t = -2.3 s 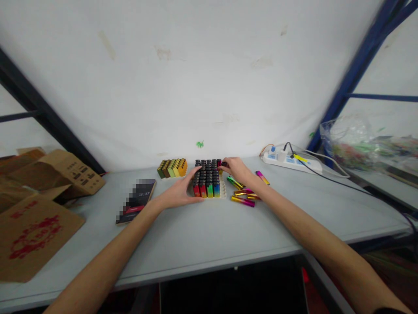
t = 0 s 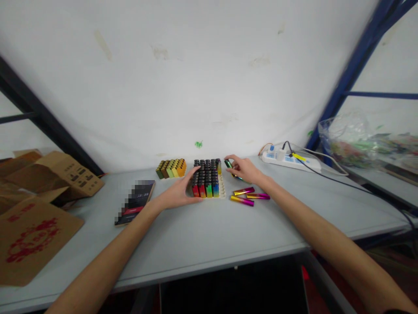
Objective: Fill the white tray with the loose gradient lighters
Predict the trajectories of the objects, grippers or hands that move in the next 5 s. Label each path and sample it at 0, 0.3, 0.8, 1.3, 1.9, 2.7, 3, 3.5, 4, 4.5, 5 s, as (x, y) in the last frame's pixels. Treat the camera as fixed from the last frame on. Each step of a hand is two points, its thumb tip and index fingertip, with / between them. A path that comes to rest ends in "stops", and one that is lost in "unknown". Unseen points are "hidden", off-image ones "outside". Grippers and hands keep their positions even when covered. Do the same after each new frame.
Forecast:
green-gold gradient lighter: (231, 167) (225, 168) stops
magenta-gold gradient lighter: (244, 191) (244, 191) (244, 191) (244, 191) (244, 191) (232, 166) (230, 164) (224, 167) (231, 163) (234, 164) (231, 166)
right hand: (227, 170)/(224, 160) (224, 167)/(224, 162) (222, 170)/(221, 166) (223, 170)/(214, 162) (234, 175)/(235, 175) (229, 169)/(226, 167) (221, 165)/(221, 159) (219, 169)/(217, 162) (224, 164)/(221, 157) (225, 164)/(224, 161) (222, 167)/(221, 164)

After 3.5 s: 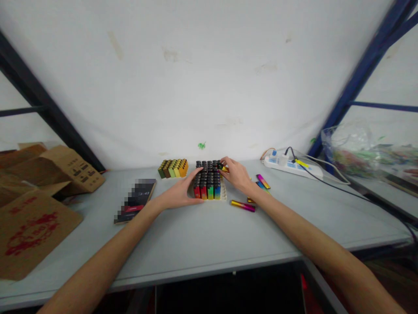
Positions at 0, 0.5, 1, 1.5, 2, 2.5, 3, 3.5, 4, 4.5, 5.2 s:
magenta-gold gradient lighter: (226, 169) (233, 166) (236, 167) (233, 169) (227, 170) (228, 169) (235, 165) (233, 166) (226, 171) (225, 173) (221, 175)
right hand: (220, 171)/(220, 164) (226, 166)/(224, 159) (227, 167)/(226, 164) (224, 169)/(223, 166) (222, 171)/(217, 164) (221, 170)/(217, 167) (234, 168)/(229, 160) (230, 167)/(230, 166) (226, 172)/(224, 168) (225, 171)/(224, 167) (225, 173)/(217, 167)

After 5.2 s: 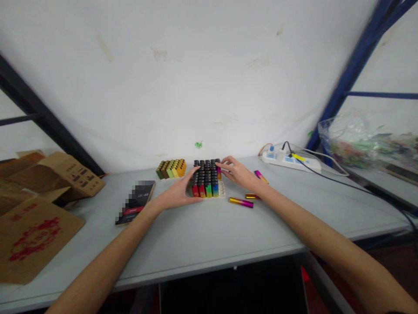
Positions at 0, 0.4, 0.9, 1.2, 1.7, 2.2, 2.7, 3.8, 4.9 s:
blue-gold gradient lighter: (237, 173) (237, 173) (235, 173) (232, 165) (227, 165) (225, 172) (222, 173) stops
magenta-gold gradient lighter: (241, 202) (241, 202) (241, 202) (241, 202) (241, 202) (241, 202) (241, 202) (241, 202) (232, 170)
right hand: (223, 171)/(214, 165) (233, 163)/(229, 160) (239, 175)/(239, 173) (236, 169)/(230, 159) (228, 171)/(223, 159) (221, 171)/(226, 166) (221, 172)/(224, 170) (226, 178)/(229, 178) (228, 173)/(228, 168)

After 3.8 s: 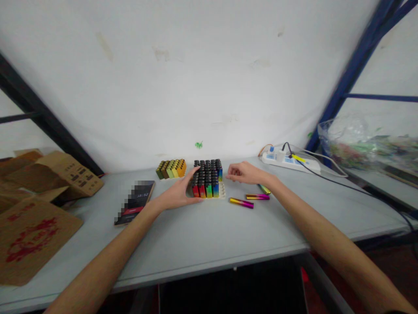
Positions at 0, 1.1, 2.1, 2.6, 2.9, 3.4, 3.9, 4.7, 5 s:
magenta-gold gradient lighter: (242, 203) (232, 170) (224, 176) (223, 178) stops
magenta-gold gradient lighter: (258, 176) (258, 176) (258, 176) (258, 176) (258, 176) (258, 176) (258, 176) (242, 182) (234, 177)
right hand: (226, 178)/(229, 178) (228, 173)/(228, 169) (221, 174)/(225, 176) (219, 178)/(221, 179) (221, 174)/(226, 177) (220, 179)/(221, 180) (242, 173)/(245, 170) (241, 185)/(243, 182) (233, 183)/(233, 177)

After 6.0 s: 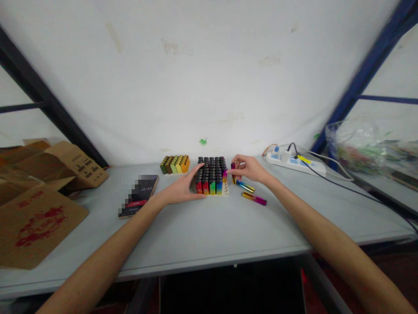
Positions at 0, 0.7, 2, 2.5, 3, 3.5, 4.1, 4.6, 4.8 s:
magenta-gold gradient lighter: (234, 173) (228, 176) (226, 177) (225, 178) (226, 179) (226, 179) hidden hidden hidden
blue-gold gradient lighter: (246, 187) (246, 187) (246, 187) (246, 187) (246, 188) (242, 176) (229, 179) (226, 180) (225, 181)
right hand: (227, 173)/(234, 168) (221, 175)/(228, 173) (225, 176)/(224, 172) (224, 178)/(222, 175) (237, 183)/(242, 180) (235, 178)/(239, 178) (224, 176)/(229, 174) (223, 180)/(224, 172) (226, 182)/(228, 169)

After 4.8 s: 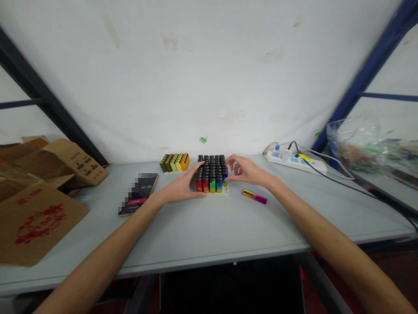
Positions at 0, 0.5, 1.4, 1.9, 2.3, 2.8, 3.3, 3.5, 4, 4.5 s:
magenta-gold gradient lighter: (254, 197) (251, 189) (236, 178) (235, 180) (233, 182) (234, 180) (230, 181) (228, 181) stops
right hand: (226, 180)/(228, 167) (243, 195)/(245, 188) (232, 177)/(228, 181) (229, 184)/(233, 180) (229, 187)/(230, 183) (231, 183)/(231, 183) (233, 182)/(232, 176) (229, 182)/(229, 175) (227, 182)/(227, 172) (218, 193)/(214, 163)

